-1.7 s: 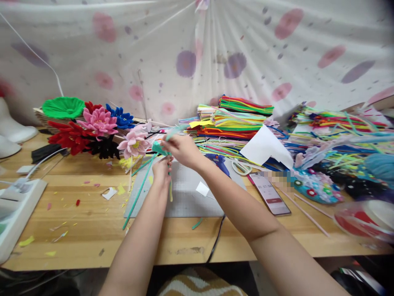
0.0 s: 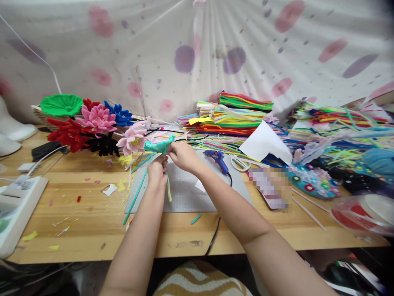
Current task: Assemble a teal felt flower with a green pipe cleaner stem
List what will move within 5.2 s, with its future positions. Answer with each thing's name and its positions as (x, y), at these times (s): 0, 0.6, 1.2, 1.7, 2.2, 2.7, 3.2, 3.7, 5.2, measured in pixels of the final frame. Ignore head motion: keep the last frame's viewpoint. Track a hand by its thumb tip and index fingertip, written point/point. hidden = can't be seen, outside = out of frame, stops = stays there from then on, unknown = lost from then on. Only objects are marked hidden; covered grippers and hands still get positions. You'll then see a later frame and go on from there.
teal fan-shaped flower with yellow stem: (159, 147) (163, 147) (171, 149) stops
teal-green pipe cleaner: (172, 150) (194, 182) (176, 194) (168, 196) (165, 195) (171, 193) (179, 188) (183, 189) (171, 191)
blue hot glue gun: (217, 158) (217, 158) (217, 157) (213, 150) (195, 159) (197, 159) (193, 160) stops
left hand: (166, 156)/(165, 156) (171, 156)/(168, 157) (175, 161)/(174, 156) (175, 162)/(176, 157) stops
right hand: (171, 152)/(169, 154) (180, 167)/(178, 168) (220, 169)/(229, 169) (208, 156)/(208, 160) (191, 166)/(192, 164) (193, 165)/(194, 165) (189, 166)/(191, 166) (188, 166)/(189, 164) (189, 166)/(192, 165)

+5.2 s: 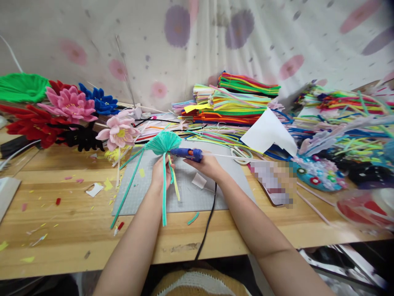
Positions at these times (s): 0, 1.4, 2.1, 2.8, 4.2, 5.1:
teal fan-shaped flower with yellow stem: (164, 144) (163, 144) (161, 143) (163, 144) (179, 138) (169, 141)
teal-green pipe cleaner: (164, 189) (169, 188) (165, 188) (186, 186) (185, 180) (194, 118)
blue hot glue gun: (188, 155) (191, 154) (214, 150) stops
left hand: (171, 155)/(170, 154) (170, 156)/(171, 153) (167, 153)/(168, 152) (172, 156)/(172, 158) (182, 150)/(184, 147) (175, 153)/(177, 151)
right hand: (185, 160)/(188, 159) (187, 159)/(190, 158) (210, 154)/(214, 156) (161, 157)/(167, 164) (180, 170)/(181, 175) (182, 131)/(183, 134)

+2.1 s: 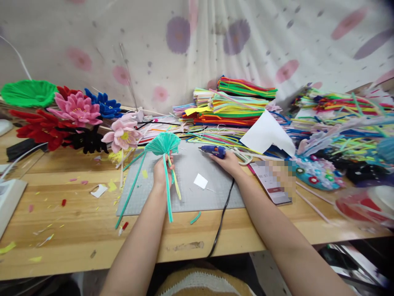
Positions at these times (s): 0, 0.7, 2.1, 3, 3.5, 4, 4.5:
teal fan-shaped flower with yellow stem: (163, 145) (166, 146) (181, 140) (171, 143) (178, 137) (172, 138) (172, 136)
teal-green pipe cleaner: (168, 188) (189, 186) (187, 180) (195, 120) (189, 141) (183, 158) (147, 154)
left hand: (169, 155)/(170, 154) (174, 157)/(175, 159) (184, 151)/(186, 148) (177, 155)/(179, 152) (179, 152)/(175, 141) (180, 148)/(182, 145) (171, 152)/(173, 150)
right hand: (210, 155)/(214, 157) (165, 158)/(170, 165) (182, 171)/(183, 176) (184, 133)/(185, 136) unknown

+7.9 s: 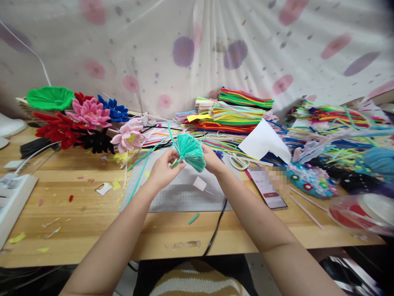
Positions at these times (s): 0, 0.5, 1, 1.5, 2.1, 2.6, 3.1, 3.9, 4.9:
teal fan-shaped flower with yellow stem: (189, 152) (193, 154) (191, 155) (191, 160) (194, 165) (198, 157) (184, 152) (178, 151) (170, 140)
teal-green pipe cleaner: (172, 140) (163, 145) (176, 166) (176, 166) (177, 171) (178, 176) (178, 181) (187, 142) (164, 149)
left hand: (185, 164)/(181, 158) (177, 155)/(176, 155) (188, 161)/(184, 164) (183, 166)/(181, 163) (186, 172)/(186, 172) (179, 158)/(174, 167) (189, 162)/(191, 163) (182, 161)/(182, 160) (176, 153)/(179, 144)
right hand: (188, 155)/(185, 149) (191, 154)/(192, 153) (189, 156)/(188, 154) (188, 163)/(187, 161) (193, 169)/(187, 167) (201, 158)/(194, 156) (194, 140)/(192, 138) (188, 142)/(189, 145) unknown

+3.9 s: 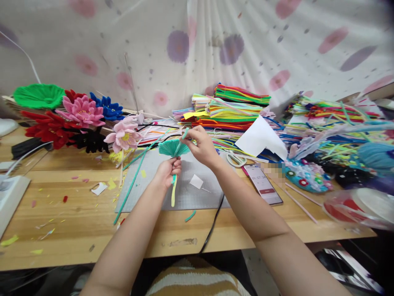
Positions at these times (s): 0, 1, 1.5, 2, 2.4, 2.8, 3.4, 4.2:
teal fan-shaped flower with yellow stem: (174, 149) (165, 138) (162, 145) (159, 150) (162, 151) (167, 149) (175, 141) (175, 149)
teal-green pipe cleaner: (182, 140) (159, 148) (148, 152) (159, 141) (176, 149) (184, 154) (184, 180) (165, 190)
left hand: (178, 159)/(178, 158) (171, 151)/(174, 142) unknown

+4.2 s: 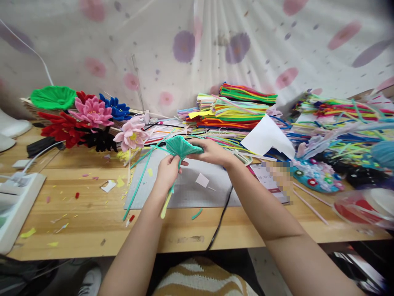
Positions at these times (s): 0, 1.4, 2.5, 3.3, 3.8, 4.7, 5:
left hand: (181, 156)/(183, 161) (175, 155)/(178, 154) (181, 155)/(181, 161) (178, 155)/(182, 158) unknown
right hand: (188, 157)/(181, 149) (180, 150)/(177, 142) (181, 155)/(178, 148) (182, 153)/(178, 150) (183, 152)/(179, 148) (179, 152)/(179, 135) (180, 152)/(179, 134)

